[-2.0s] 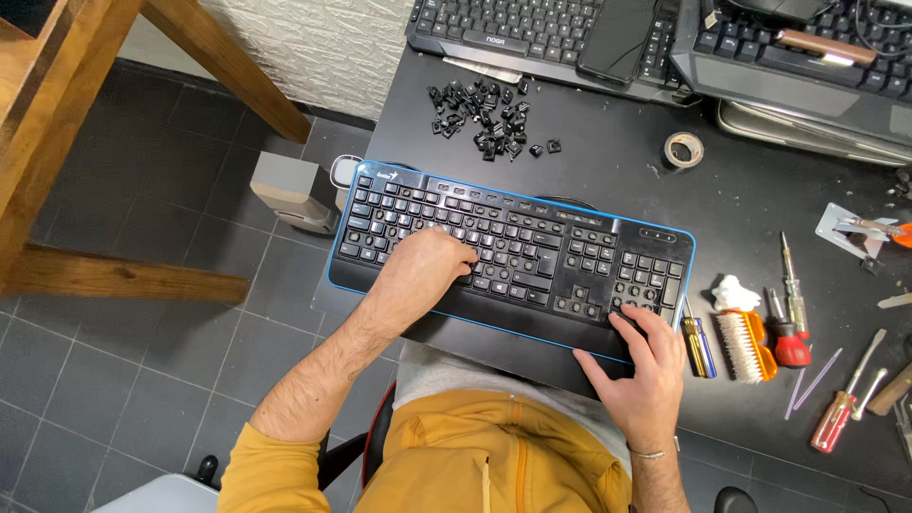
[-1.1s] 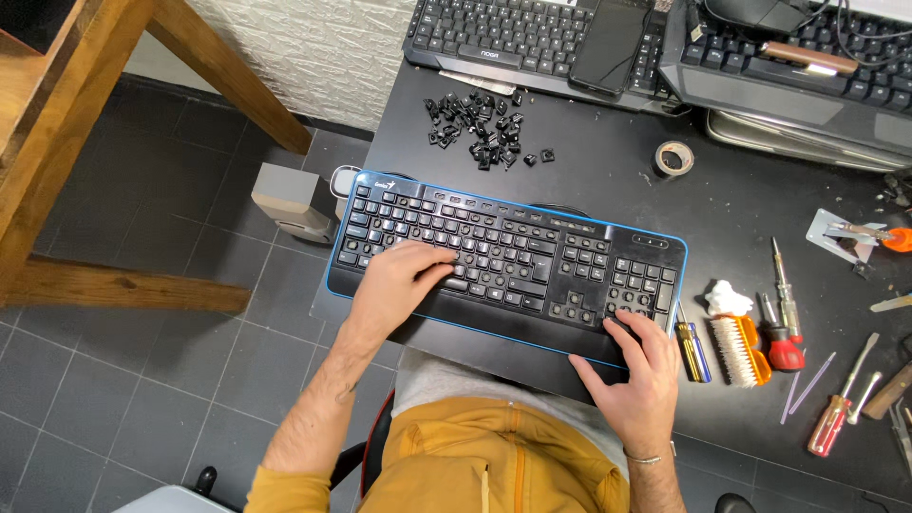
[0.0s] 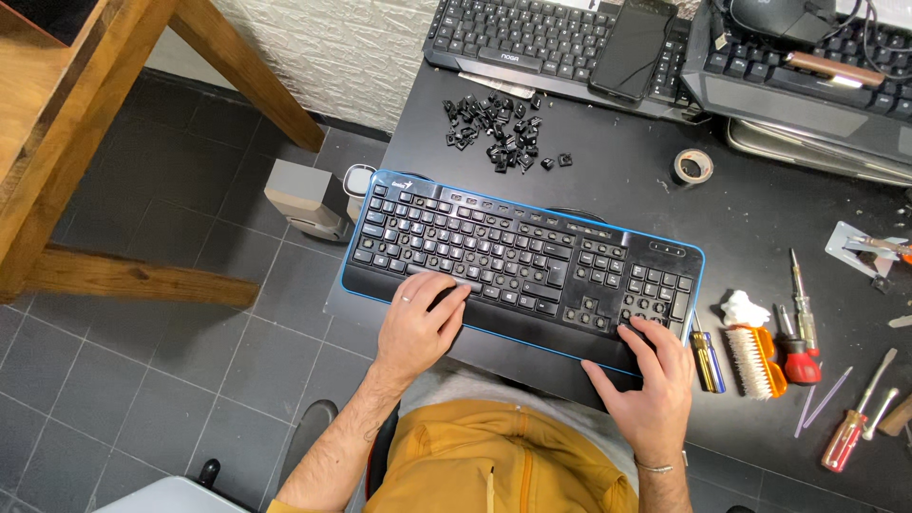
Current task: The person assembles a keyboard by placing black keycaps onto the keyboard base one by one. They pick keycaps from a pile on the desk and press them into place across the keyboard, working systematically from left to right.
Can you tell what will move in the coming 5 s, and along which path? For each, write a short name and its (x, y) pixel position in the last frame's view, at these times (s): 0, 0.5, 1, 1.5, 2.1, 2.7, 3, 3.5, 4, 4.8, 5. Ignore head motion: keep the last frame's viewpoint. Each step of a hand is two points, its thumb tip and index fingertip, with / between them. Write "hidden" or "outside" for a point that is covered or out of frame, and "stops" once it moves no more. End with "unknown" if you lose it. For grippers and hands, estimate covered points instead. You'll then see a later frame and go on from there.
black keycap: hidden hidden hidden (464, 119) (455, 151) (401, 246) (384, 266) (431, 264) (435, 256) stops
left hand: (460, 298)/(467, 288) (446, 186)/(453, 170) (428, 118)/(463, 98) (455, 121)/(463, 119) (453, 163)/(455, 146) (396, 254)/(394, 242) (383, 275)/(384, 261) (427, 269)/(431, 259) (427, 264)/(436, 253) (413, 270)/(424, 267) (414, 268)/(422, 267)

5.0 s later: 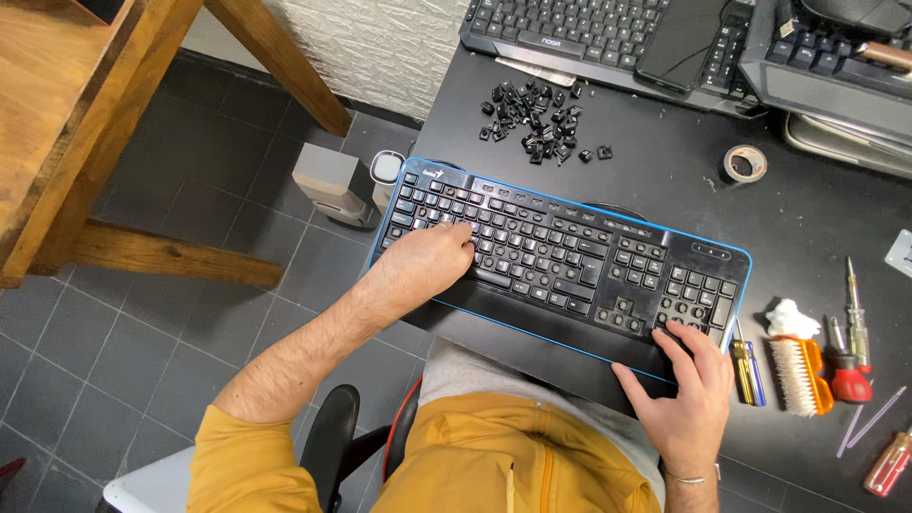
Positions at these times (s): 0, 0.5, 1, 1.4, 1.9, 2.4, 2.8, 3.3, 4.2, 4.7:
left hand: (446, 258)/(454, 257) (459, 255)/(464, 260) (459, 255)/(467, 252) (458, 257)/(467, 254) (466, 252)/(465, 257) (447, 263)/(464, 258) (443, 260)/(455, 265) (452, 251)/(450, 268) (481, 299)/(483, 261) (487, 299)/(478, 260)

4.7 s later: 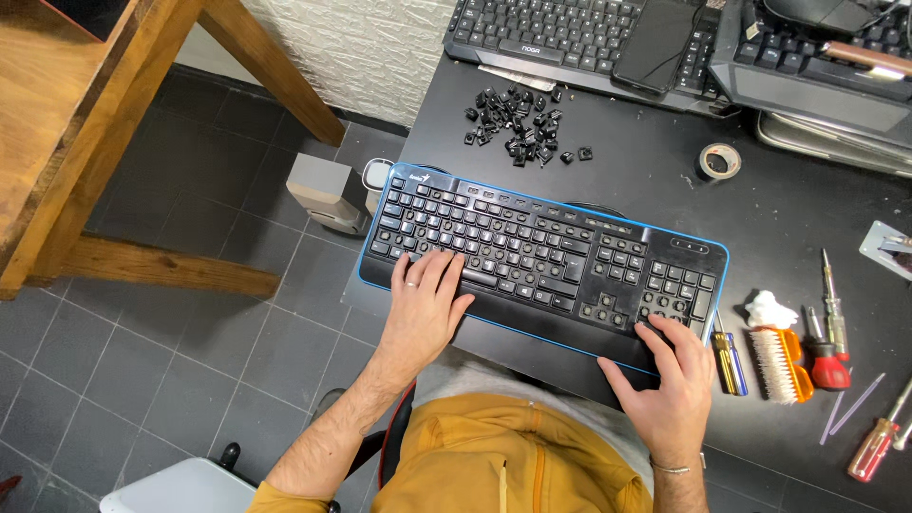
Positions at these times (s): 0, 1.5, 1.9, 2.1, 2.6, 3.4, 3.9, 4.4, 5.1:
black keycap: hidden hidden hidden hidden hidden (529, 141) (510, 125) (416, 165) (437, 190)
left hand: (471, 295)/(461, 257) (505, 150)/(524, 140) (509, 148)/(522, 148) (509, 149)/(514, 151) (513, 154)/(516, 164) (523, 142)/(532, 138) (514, 135)/(516, 118) (416, 169)/(425, 161) (432, 191)/(444, 184)

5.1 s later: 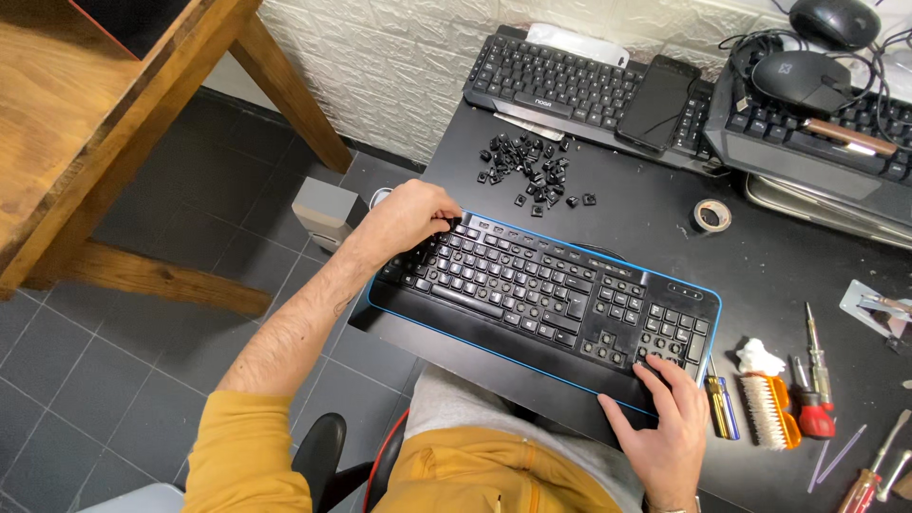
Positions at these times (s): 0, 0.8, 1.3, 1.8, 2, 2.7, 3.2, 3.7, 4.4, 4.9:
left hand: (447, 224)/(458, 218) (443, 224)/(455, 225) (447, 224)/(454, 224) (442, 227)/(450, 231) (427, 222)/(436, 232) (419, 203)/(434, 191) (409, 269)/(387, 237) (402, 266)/(386, 236) (480, 184)/(485, 176) (475, 176)/(480, 184)

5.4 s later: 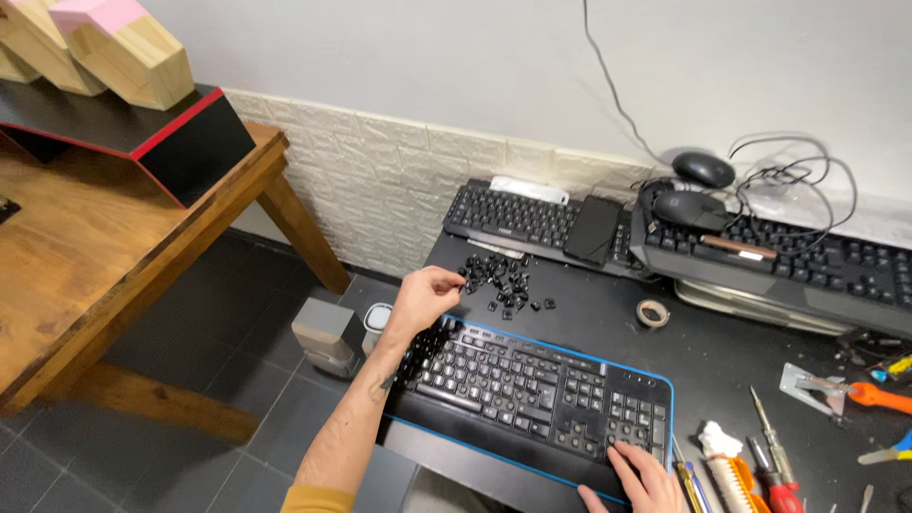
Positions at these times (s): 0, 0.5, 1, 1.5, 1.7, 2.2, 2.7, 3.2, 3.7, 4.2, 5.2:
black keycap: (463, 286) (438, 358) (431, 386) (434, 388) (435, 389) (440, 391) (459, 372) (483, 350) (473, 337) (487, 349) (491, 351)
left hand: (457, 292)/(465, 283) (443, 372)/(440, 351) (441, 398)/(433, 376) (435, 392)/(437, 377) (437, 393)/(439, 378) (441, 393)/(443, 381) (456, 373)/(461, 365) (480, 351)/(489, 347) (470, 341)/(476, 333) (487, 355)/(491, 347) (488, 354)/(492, 346)

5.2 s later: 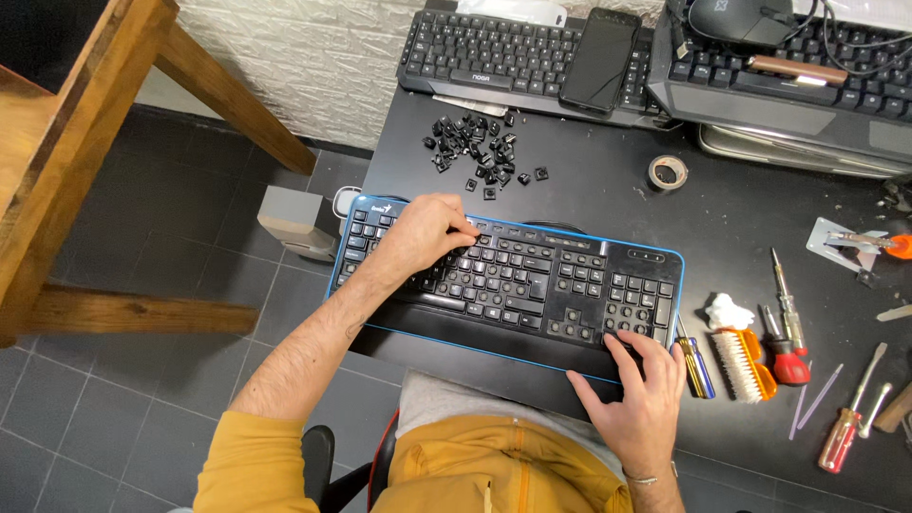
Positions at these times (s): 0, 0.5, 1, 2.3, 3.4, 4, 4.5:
left hand: (474, 241)/(477, 231) (463, 233)/(467, 225) (389, 309)/(400, 325) (412, 308)/(420, 325) (430, 181)/(434, 175) (447, 173)/(447, 167) (450, 181)/(447, 180)
right hand: (573, 371)/(607, 341) (575, 374)/(607, 345) (577, 378)/(607, 350) (596, 363)/(619, 346) stops

